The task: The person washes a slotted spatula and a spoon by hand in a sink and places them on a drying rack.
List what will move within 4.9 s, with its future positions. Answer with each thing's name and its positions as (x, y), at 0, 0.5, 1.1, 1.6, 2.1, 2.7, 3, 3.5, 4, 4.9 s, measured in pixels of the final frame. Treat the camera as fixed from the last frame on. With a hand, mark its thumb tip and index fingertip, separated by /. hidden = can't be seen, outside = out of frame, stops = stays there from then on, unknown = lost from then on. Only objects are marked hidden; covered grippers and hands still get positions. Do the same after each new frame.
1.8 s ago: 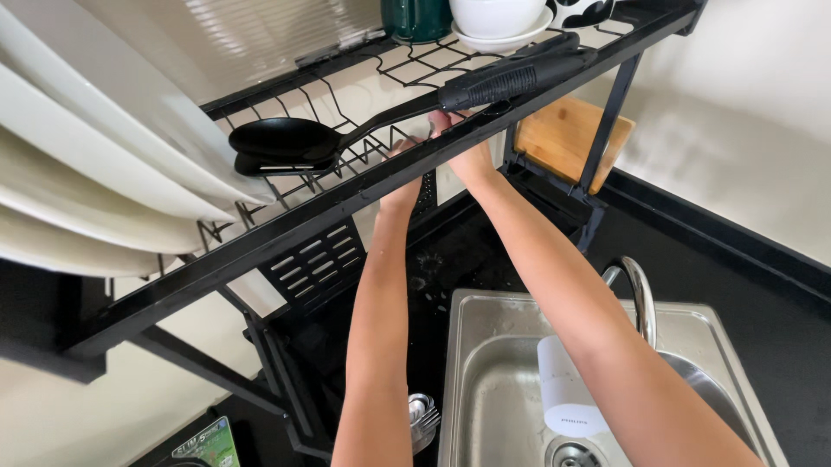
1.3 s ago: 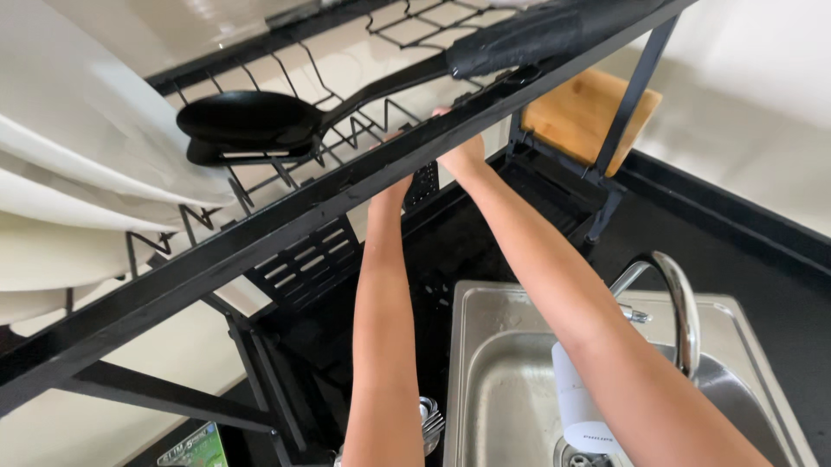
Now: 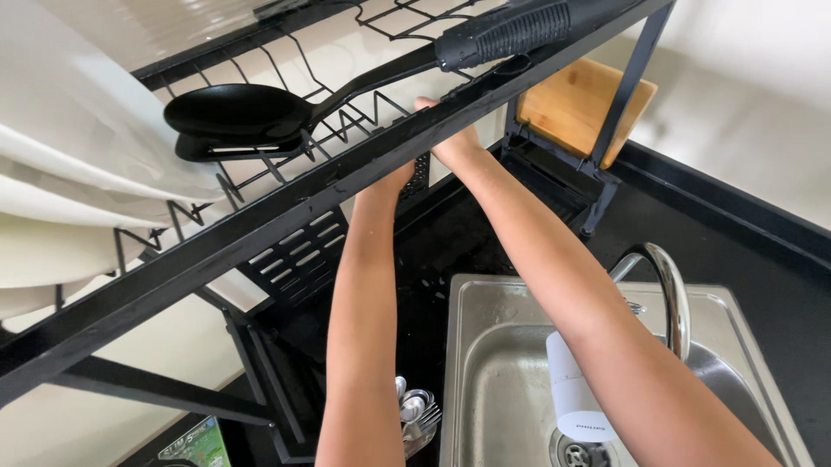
metal spoon: hidden (397, 423) (399, 416) (400, 410) (401, 406) outside outside outside outside (641, 445)
left hand: (416, 147)/(413, 146) (396, 166)/(399, 142) (419, 391)/(417, 384) (410, 404)/(401, 393) (409, 392)/(407, 376) (607, 437)/(610, 445) (607, 463)/outside (601, 462)/outside (604, 460)/outside (636, 452)/(641, 446)
right hand: (420, 128)/(433, 124) (424, 139)/(426, 137) (449, 386)/(451, 381) (411, 408)/(417, 386) (409, 394)/(416, 381) (597, 400)/(594, 412) (586, 429)/(591, 436) (583, 435)/(585, 435) (593, 411)/(589, 434) (629, 389)/(623, 389)

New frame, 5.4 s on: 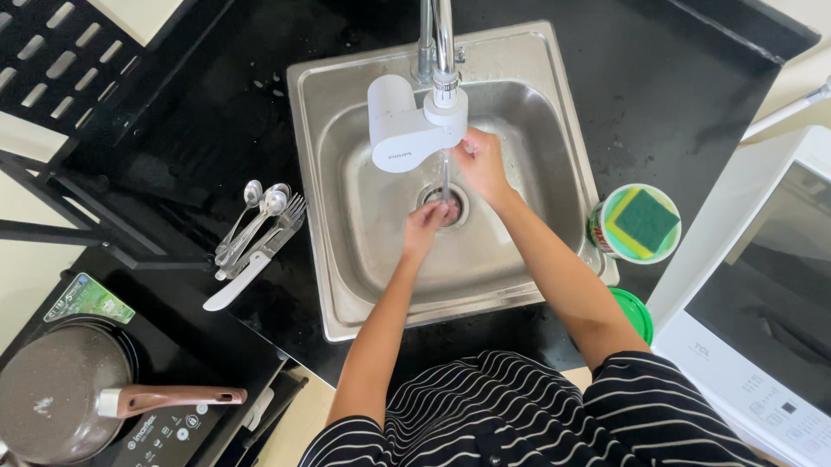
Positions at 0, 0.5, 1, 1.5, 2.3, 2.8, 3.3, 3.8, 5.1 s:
metal spoon: (445, 179) (451, 172) (446, 178) (444, 201) (444, 208) (446, 207) stops
left hand: (458, 192)/(461, 190) (459, 194)/(462, 189) (456, 197)/(443, 186) (450, 203)/(467, 212) (449, 209)/(461, 216) (456, 210)/(467, 217) (455, 206)/(464, 213) (450, 178)/(460, 193) (438, 161)/(457, 186)
right hand: (441, 135)/(435, 143) (446, 122)/(438, 120) (442, 133)/(433, 128) (419, 162)/(427, 170) (416, 157)/(421, 183) (426, 145)/(424, 176) (431, 151)/(426, 171) (427, 154)/(429, 151) (428, 152)/(428, 152)

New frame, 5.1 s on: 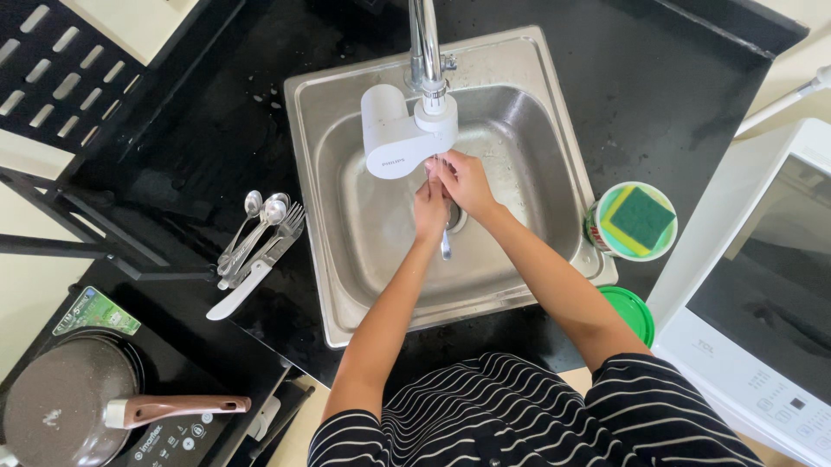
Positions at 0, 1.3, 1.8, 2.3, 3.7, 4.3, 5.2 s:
left hand: (433, 169)/(453, 192) (432, 165)/(450, 169) (440, 172)/(453, 172) (437, 173)/(450, 194) (437, 173)/(452, 191) (427, 174)/(447, 199) (440, 170)/(455, 180)

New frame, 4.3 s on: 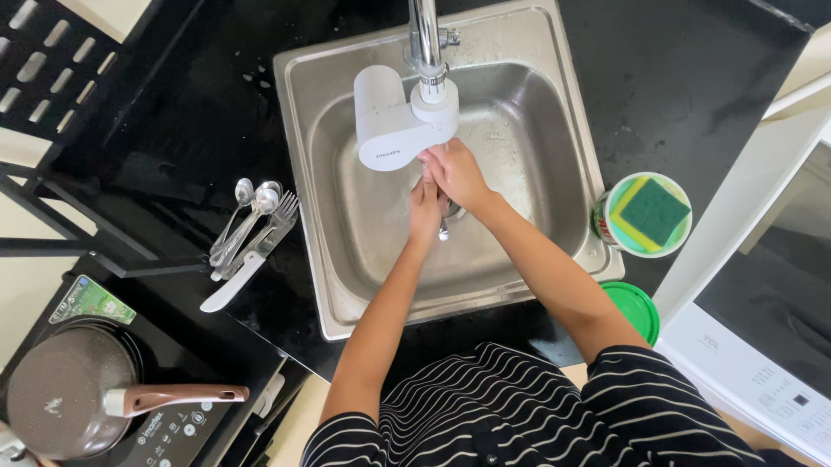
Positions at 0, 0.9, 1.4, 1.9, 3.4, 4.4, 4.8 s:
metal spoon: (440, 193) (448, 183) (445, 179) (440, 182) (434, 231) outside outside
left hand: (425, 162)/(447, 189) (440, 158)/(455, 168) (456, 186)/(465, 191) (457, 194)/(465, 198) (428, 235)/(428, 239) outside outside
right hand: (411, 152)/(417, 157) (429, 157)/(427, 164) (427, 154)/(422, 155) (426, 151)/(418, 144) (448, 218)/(445, 217) outside outside

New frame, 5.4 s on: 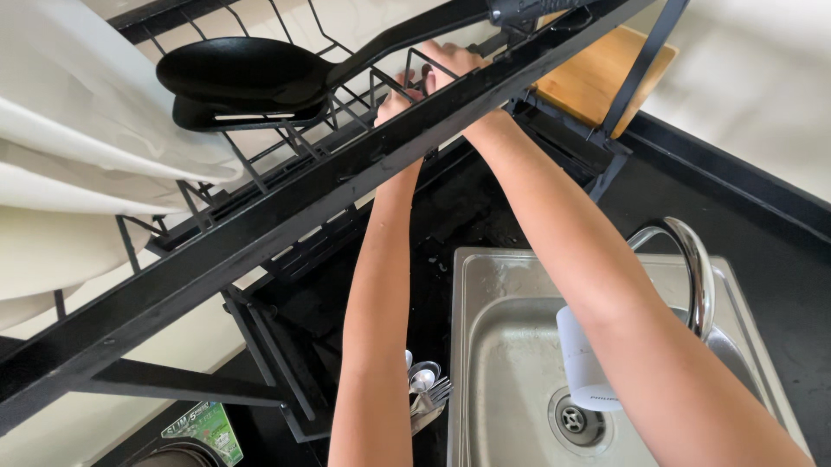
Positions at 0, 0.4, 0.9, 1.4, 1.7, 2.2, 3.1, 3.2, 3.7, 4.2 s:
metal spoon: (398, 397) (398, 397) (398, 397) (402, 393) (402, 393) (441, 380) (596, 459) (592, 457) (605, 459) (605, 443)
left hand: (435, 73)/(419, 76) (424, 106)/(419, 96) (427, 278)/(434, 277) (409, 394)/(398, 386) (407, 391)/(399, 386) (442, 382)/(439, 380) (610, 431)/(603, 421) (610, 430)/(603, 421) (614, 428)/(612, 426) (616, 414)/(616, 415)
right hand: (432, 79)/(417, 49) (437, 86)/(450, 81) (442, 272)/(446, 271) (415, 396)/(414, 374) (413, 387)/(414, 367) (452, 374)/(459, 363) (594, 390)/(590, 413) (585, 400)/(589, 413) (597, 395)/(590, 407) (603, 385)/(595, 387)

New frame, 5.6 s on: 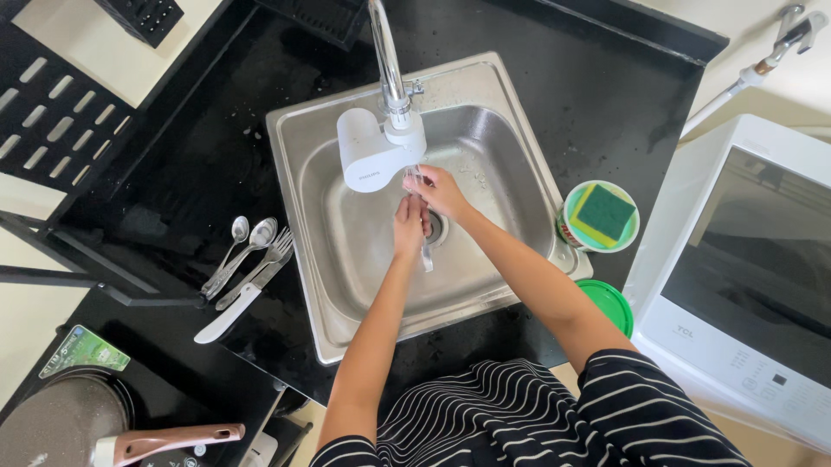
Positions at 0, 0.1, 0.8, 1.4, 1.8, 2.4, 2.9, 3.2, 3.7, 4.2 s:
metal spoon: (421, 221) (425, 221) (421, 215) (419, 216) (418, 211) (421, 203) (419, 222) stops
left hand: (417, 188)/(429, 200) (421, 192)/(430, 193) (423, 194)/(432, 186) (413, 191)/(428, 193) (425, 207)/(438, 208) (430, 219)/(442, 223) (417, 196)/(431, 202) (411, 196)/(425, 200) (419, 196)/(432, 207) (411, 193)/(427, 209)
right hand: (388, 179)/(399, 187) (387, 180)/(389, 179) (393, 162)/(395, 171) (394, 177)/(386, 183) (393, 175)/(387, 182) (407, 162)/(407, 171) (393, 187)/(389, 180) (392, 181)/(400, 189) (406, 177)/(411, 182) (388, 179)/(399, 187)

